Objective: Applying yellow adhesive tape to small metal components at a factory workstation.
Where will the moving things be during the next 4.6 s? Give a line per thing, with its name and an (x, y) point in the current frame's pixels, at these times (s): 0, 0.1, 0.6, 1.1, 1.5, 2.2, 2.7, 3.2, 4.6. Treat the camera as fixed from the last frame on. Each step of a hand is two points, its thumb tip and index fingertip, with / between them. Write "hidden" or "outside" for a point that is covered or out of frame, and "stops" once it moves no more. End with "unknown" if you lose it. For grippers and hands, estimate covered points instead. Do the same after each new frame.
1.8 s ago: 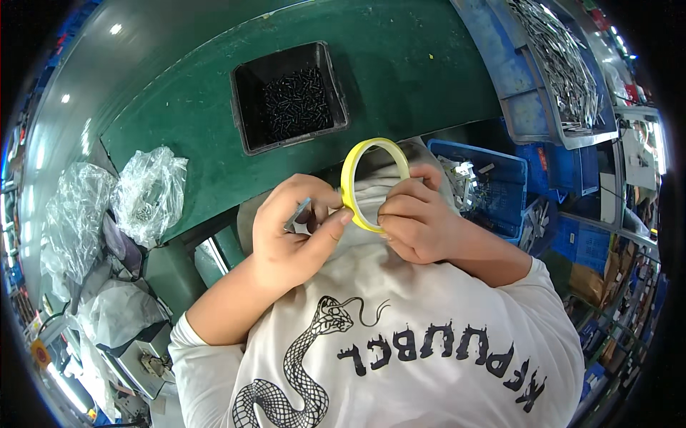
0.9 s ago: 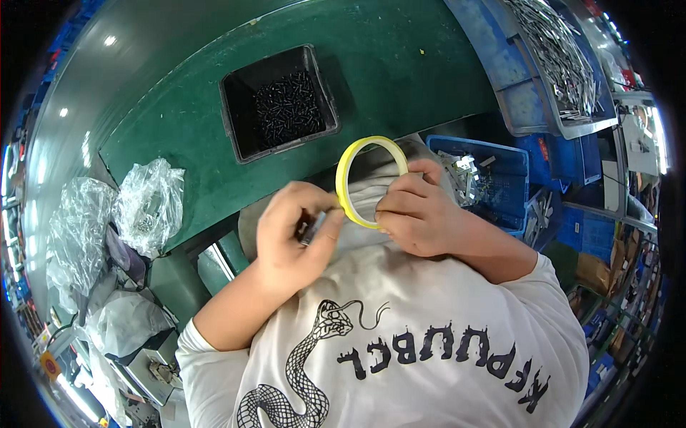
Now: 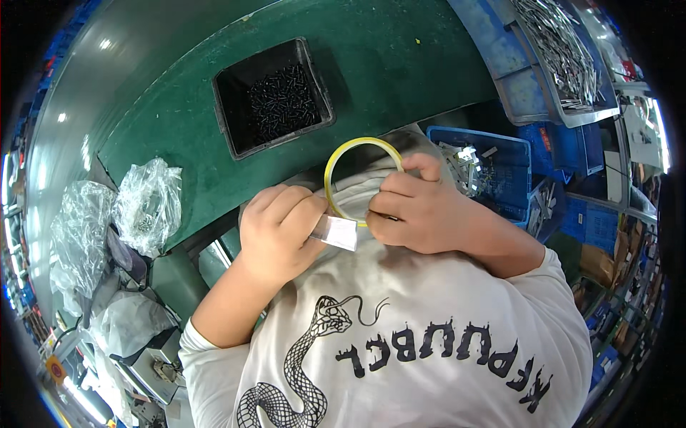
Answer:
yellow tape roll: (364, 182) (364, 180) (371, 184) (378, 188) (376, 188) (374, 171) (373, 172) (373, 172) (369, 166)
flat metal strip with holes: (332, 231) (332, 232) (337, 228) (313, 201) (339, 228) (316, 199) (331, 198) (332, 199) (321, 187)
left hand: (323, 223)/(322, 202) (324, 224)/(322, 203) (337, 233)/(332, 225) (329, 227)/(325, 226) (330, 243)/(321, 232) (336, 202)/(318, 183) (337, 203)/(337, 200) (341, 207)/(338, 196) (320, 191)/(328, 172)
right hand: (385, 226)/(379, 222) (385, 227)/(378, 223) (377, 222)/(346, 198) (374, 230)/(342, 203) (368, 233)/(343, 210) (364, 206)/(362, 198) (361, 198)/(367, 194) (359, 195)/(367, 191) (374, 197)/(354, 172)

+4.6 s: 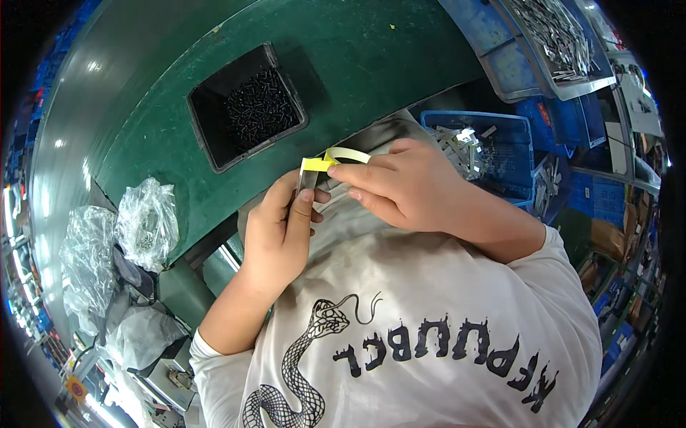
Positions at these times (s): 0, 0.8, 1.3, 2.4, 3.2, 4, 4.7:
yellow tape roll: (352, 164) (354, 164) (357, 157) (367, 144) (334, 58) (343, 57) (352, 70)
flat metal strip with holes: (307, 189) (298, 187) (295, 183) (307, 218) (277, 172) (286, 141) (350, 183)
left hand: (306, 193)/(312, 173) (307, 198)/(288, 173) (290, 188)/(295, 175) (289, 172)/(310, 177) (248, 83)/(255, 110) (244, 76)/(254, 95) (370, 186)/(367, 155)
right hand: (361, 194)/(337, 171) (362, 193)/(339, 173) (362, 193)/(336, 164) (376, 183)/(342, 171) (340, 94)/(298, 92) (345, 84)/(314, 79) (370, 242)/(346, 214)

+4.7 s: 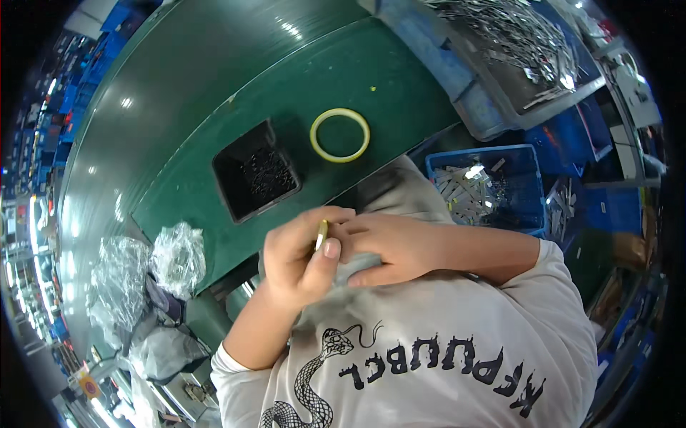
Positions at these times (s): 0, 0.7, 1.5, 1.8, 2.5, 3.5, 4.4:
yellow tape roll: (340, 135) (340, 135) (340, 135) (340, 135) (340, 135) (332, 237) (332, 239)
flat metal strip with holes: hidden hidden (452, 25) (479, 7) (299, 235) (296, 289) (292, 281)
left hand: (332, 239)/(338, 214) (297, 251)/(293, 231) (312, 257)/(309, 252) (309, 256)/(308, 249) (306, 244)/(309, 241) (315, 280)/(297, 274) (316, 274)/(304, 269)
right hand: (354, 282)/(335, 260) (522, 168)/(531, 144) (472, 37)/(476, 34) (536, 36)/(529, 9) (323, 160)/(318, 145) (347, 269)/(333, 266) (344, 273)/(332, 266)

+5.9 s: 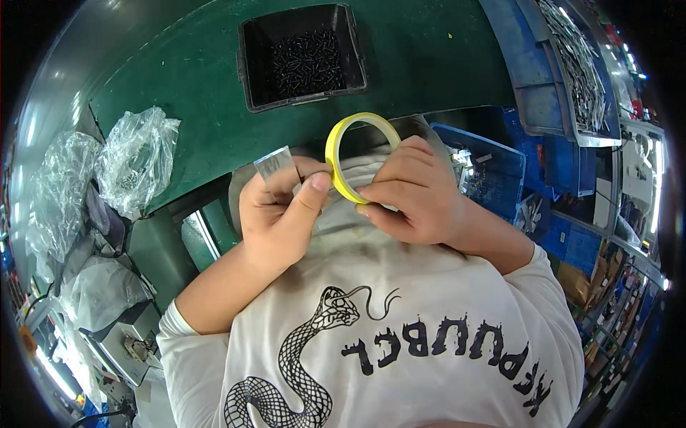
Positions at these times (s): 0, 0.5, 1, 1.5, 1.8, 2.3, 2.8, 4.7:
yellow tape roll: (364, 158) (369, 162) (368, 171) (364, 178) (360, 170) (371, 156) (373, 160) (378, 146)
flat metal strip with holes: (278, 171) (282, 186) (287, 198) (295, 209) (296, 197) (297, 196) (313, 195) (330, 177)
left hand: (320, 180)/(327, 175) (331, 187)/(330, 174) (330, 193)/(323, 184) (322, 196)/(324, 187) (321, 189)/(322, 177) (327, 186)/(323, 174) (325, 183)/(323, 175) (337, 178)/(333, 184)
right hand: (366, 209)/(366, 193) (368, 211)/(365, 197) (364, 223)/(362, 207) (355, 231)/(358, 216) (356, 222)/(356, 206) (372, 207)/(366, 192) (373, 204)/(365, 193) (357, 170)/(356, 166)

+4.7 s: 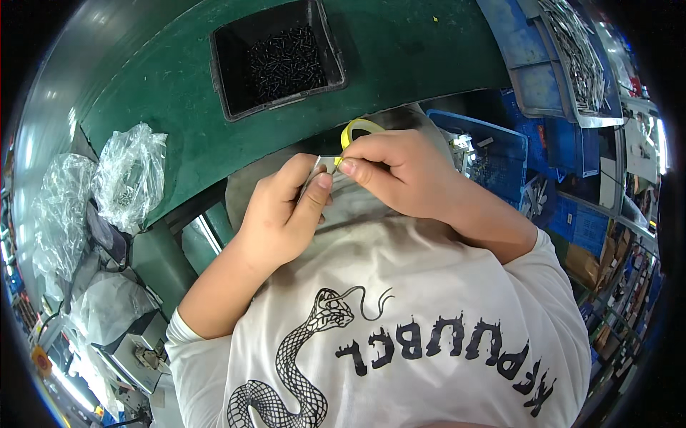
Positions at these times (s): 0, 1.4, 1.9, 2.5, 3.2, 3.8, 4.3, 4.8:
yellow tape roll: (366, 141) (353, 147) (368, 137) (366, 140) (366, 139) (370, 142) (393, 128) (390, 32)
flat metal strip with holes: (319, 177) (309, 165) (304, 164) (308, 169) (297, 160) (298, 180) (306, 190) (324, 109)
left hand: (326, 177)/(323, 183) (314, 171)/(306, 145) (308, 164)/(307, 141) (311, 168)/(309, 144) (299, 159)/(308, 143) (292, 162)/(313, 151) (309, 147)/(321, 159) (299, 38)/(303, 67)
right hand: (345, 168)/(345, 163) (361, 187)/(342, 163) (364, 176)/(339, 157) (359, 181)/(334, 157) (365, 179)/(340, 150) (372, 174)/(345, 149) (387, 169)/(352, 147) (375, 66)/(345, 43)

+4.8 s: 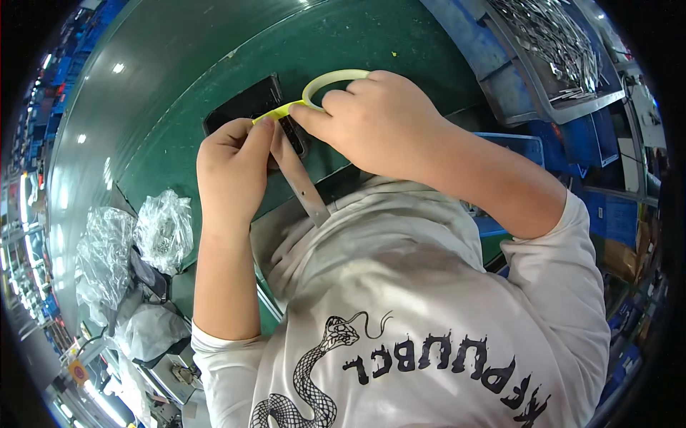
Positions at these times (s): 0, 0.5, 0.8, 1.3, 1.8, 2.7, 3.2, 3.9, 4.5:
yellow tape roll: (339, 92) (333, 89) (332, 92) (351, 86) (361, 97) stops
flat metal strip with holes: (298, 173) (297, 170) (297, 171) (291, 167) (253, 234) hidden hidden hidden hidden
flat metal strip with holes: hidden hidden hidden hidden hidden (535, 48) (535, 48) (522, 44) (554, 24)
left hand: (266, 119)/(275, 141) (266, 108)/(275, 132) (268, 106)/(274, 131) (262, 110)/(272, 124) (210, 181)/(245, 187) (301, 213)/(299, 183) (322, 228)/(322, 214) (317, 224)/(315, 210) (321, 222)/(320, 207)
right hand: (334, 126)/(304, 112) (326, 117)/(301, 103) (324, 117)/(297, 107) (345, 116)/(320, 100) (335, 220)/(312, 172) (547, 169)/(569, 153) (529, 44)/(523, 38) (520, 49)/(520, 43) (547, 17)/(550, 17)

